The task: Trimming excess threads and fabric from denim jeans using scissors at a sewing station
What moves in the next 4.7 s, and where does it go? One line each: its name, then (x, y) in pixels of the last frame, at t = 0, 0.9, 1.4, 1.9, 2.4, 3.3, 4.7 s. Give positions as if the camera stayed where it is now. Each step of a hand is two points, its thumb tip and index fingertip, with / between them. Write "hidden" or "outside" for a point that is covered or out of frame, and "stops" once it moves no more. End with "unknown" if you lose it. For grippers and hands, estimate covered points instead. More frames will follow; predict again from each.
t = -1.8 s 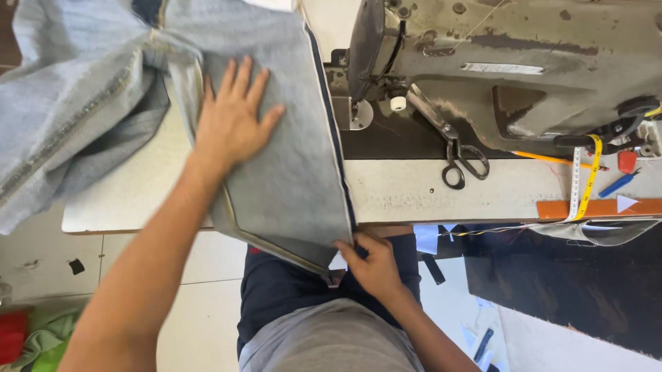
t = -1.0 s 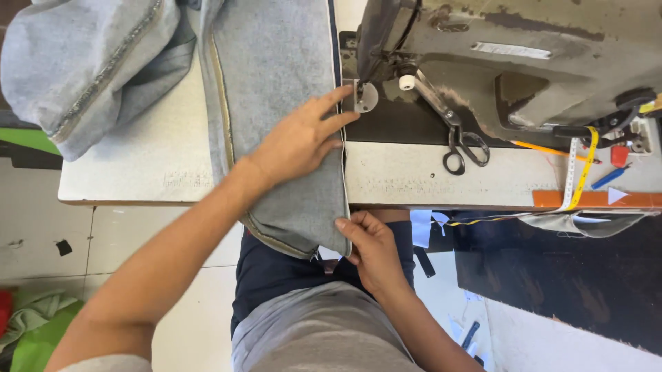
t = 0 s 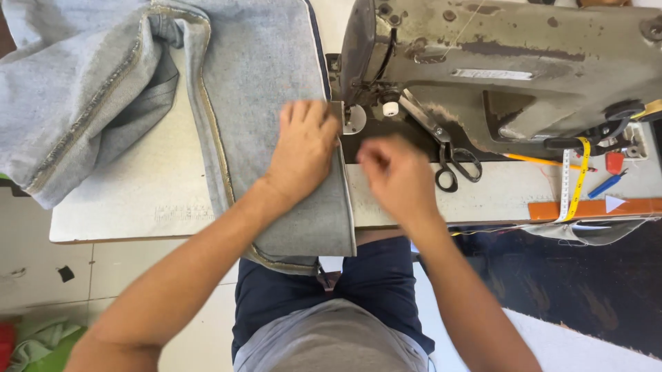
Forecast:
light blue denim jeans: (243, 88) (260, 82) (262, 77) (262, 84) (239, 70) (263, 109) (269, 111)
left hand: (335, 147)/(334, 131) (359, 141)/(348, 96) (359, 148)/(347, 99) (359, 141)/(345, 94) (310, 128)/(300, 97) (261, 228)/(214, 199) (349, 180)/(354, 166)
right hand: (357, 162)/(360, 156) (370, 108)/(384, 113) (376, 105)/(383, 117) (547, 135)/(532, 132) (433, 225)/(425, 230) (352, 230)/(343, 228) (354, 244)/(352, 245)

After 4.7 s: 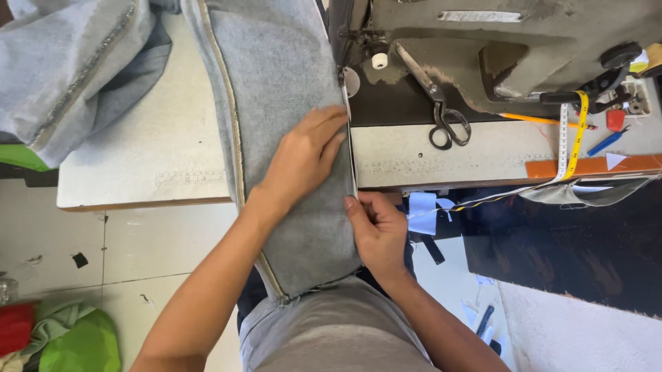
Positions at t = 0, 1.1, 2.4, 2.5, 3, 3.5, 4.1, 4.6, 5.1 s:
light blue denim jeans: (259, 67) (257, 64) (258, 41) (256, 36) (259, 22) (254, 27) (252, 20) (256, 25) (258, 28)
left hand: (341, 136)/(346, 122) (346, 161)/(335, 126) (355, 106)/(317, 45) (354, 99)/(318, 38) (332, 60)/(328, 37) (377, 4)/(363, 10) (365, 17)/(351, 17) (378, 15)/(376, 26) (356, 93)/(354, 98)
right hand: (349, 202)/(347, 204) (352, 190)/(354, 189) (359, 152)/(351, 139) (358, 146)/(351, 134) (359, 139)/(356, 126) (358, 142)/(356, 137) (359, 142)/(355, 137) (359, 142)/(355, 138) (392, 126)/(387, 108)

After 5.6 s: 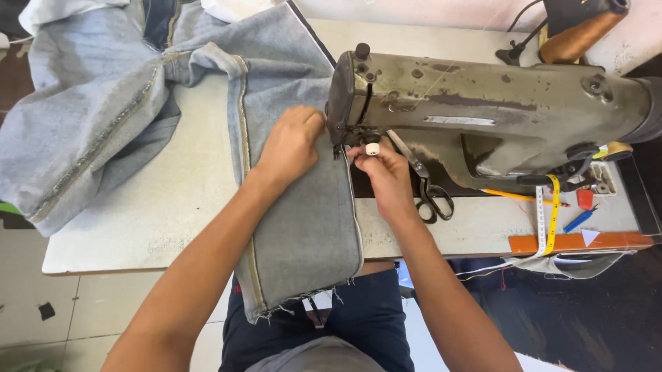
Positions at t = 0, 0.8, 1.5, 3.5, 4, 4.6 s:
light blue denim jeans: (261, 114) (266, 101) (259, 109) stops
large metal tailor's scissors: (421, 174) (421, 174) (399, 202) (440, 177) stops
left hand: (311, 131)/(316, 135) (346, 172)/(346, 177) (347, 174)/(341, 180) (327, 146)/(330, 150) stops
right hand: (358, 162)/(350, 154) (419, 235)/(402, 233) (386, 212)/(388, 218) (555, 169)/(554, 154) (356, 147)/(344, 152) (353, 148)/(347, 152)

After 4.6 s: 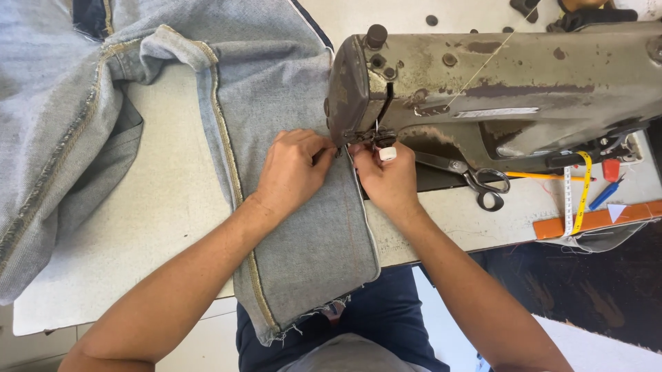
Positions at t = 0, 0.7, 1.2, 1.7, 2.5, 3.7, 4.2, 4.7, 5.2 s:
light blue denim jeans: (246, 109) (246, 109) (246, 109) (246, 109) (246, 109) (244, 107) (230, 136) (229, 124) (225, 133)
left hand: (330, 151)/(332, 147) (328, 150)/(330, 146) (330, 151)/(330, 147) (329, 152)/(331, 149) (328, 150)/(332, 147) (317, 153)/(323, 132) (354, 260)/(337, 214) (347, 188)/(333, 138) (361, 217)/(335, 159)
right hand: (360, 147)/(353, 153) (351, 147)/(344, 145) (350, 147)/(343, 145) (348, 148)/(340, 146) (345, 149)/(339, 145) (380, 143)/(379, 146) (358, 176)/(351, 166) (364, 146)/(369, 152) (365, 135)/(381, 151)

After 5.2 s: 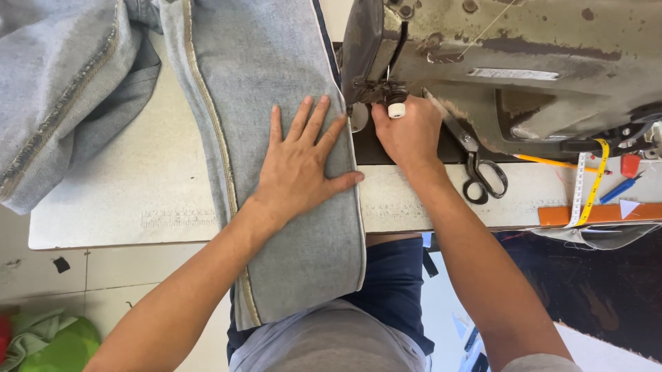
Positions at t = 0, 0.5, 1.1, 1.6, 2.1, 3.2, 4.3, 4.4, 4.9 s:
light blue denim jeans: (238, 81) (240, 80) (230, 82) (218, 85) (202, 87) (210, 83) (213, 87) (216, 87) (220, 84)
left hand: (364, 180)/(344, 121) (338, 138)/(337, 125) (331, 129)/(321, 122) (320, 123)/(311, 124) (311, 135)/(303, 134) (318, 145)/(311, 140) (325, 141)/(315, 142) (329, 146)/(319, 149) (335, 155)/(325, 149)
right hand: (378, 101)/(391, 119) (346, 173)/(347, 151) (331, 146)/(345, 123) (361, 151)/(358, 155) (340, 163)/(331, 173) (342, 163)/(337, 170) (344, 144)/(344, 153) (349, 154)/(350, 163) (329, 181)/(341, 164)

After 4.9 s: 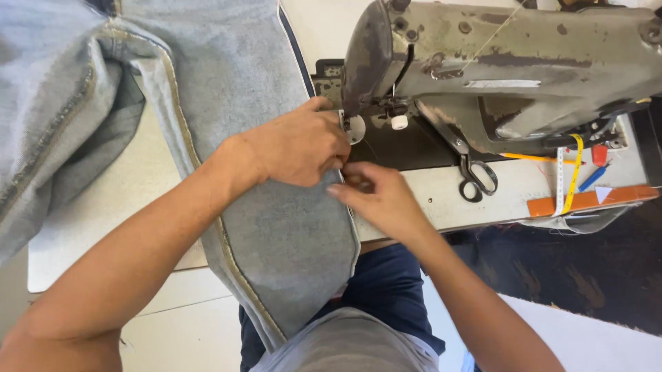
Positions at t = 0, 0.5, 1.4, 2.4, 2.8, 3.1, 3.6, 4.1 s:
light blue denim jeans: (222, 103) (226, 98) (230, 110) (233, 122) (229, 121) (230, 114) (250, 89) (253, 96)
left hand: (341, 165)/(330, 160) (341, 172)/(336, 172) (339, 166)/(333, 159) (348, 167)/(344, 158) (352, 186)/(341, 157) (354, 183)/(344, 151) (362, 148)/(346, 99) (364, 157)/(346, 101)
right hand: (336, 190)/(345, 173) (335, 186)/(336, 184) (339, 183)/(339, 177) (377, 228)/(407, 243) (422, 193)/(422, 179) (351, 135)/(354, 127) (371, 113)/(386, 118) (375, 109)/(381, 110)

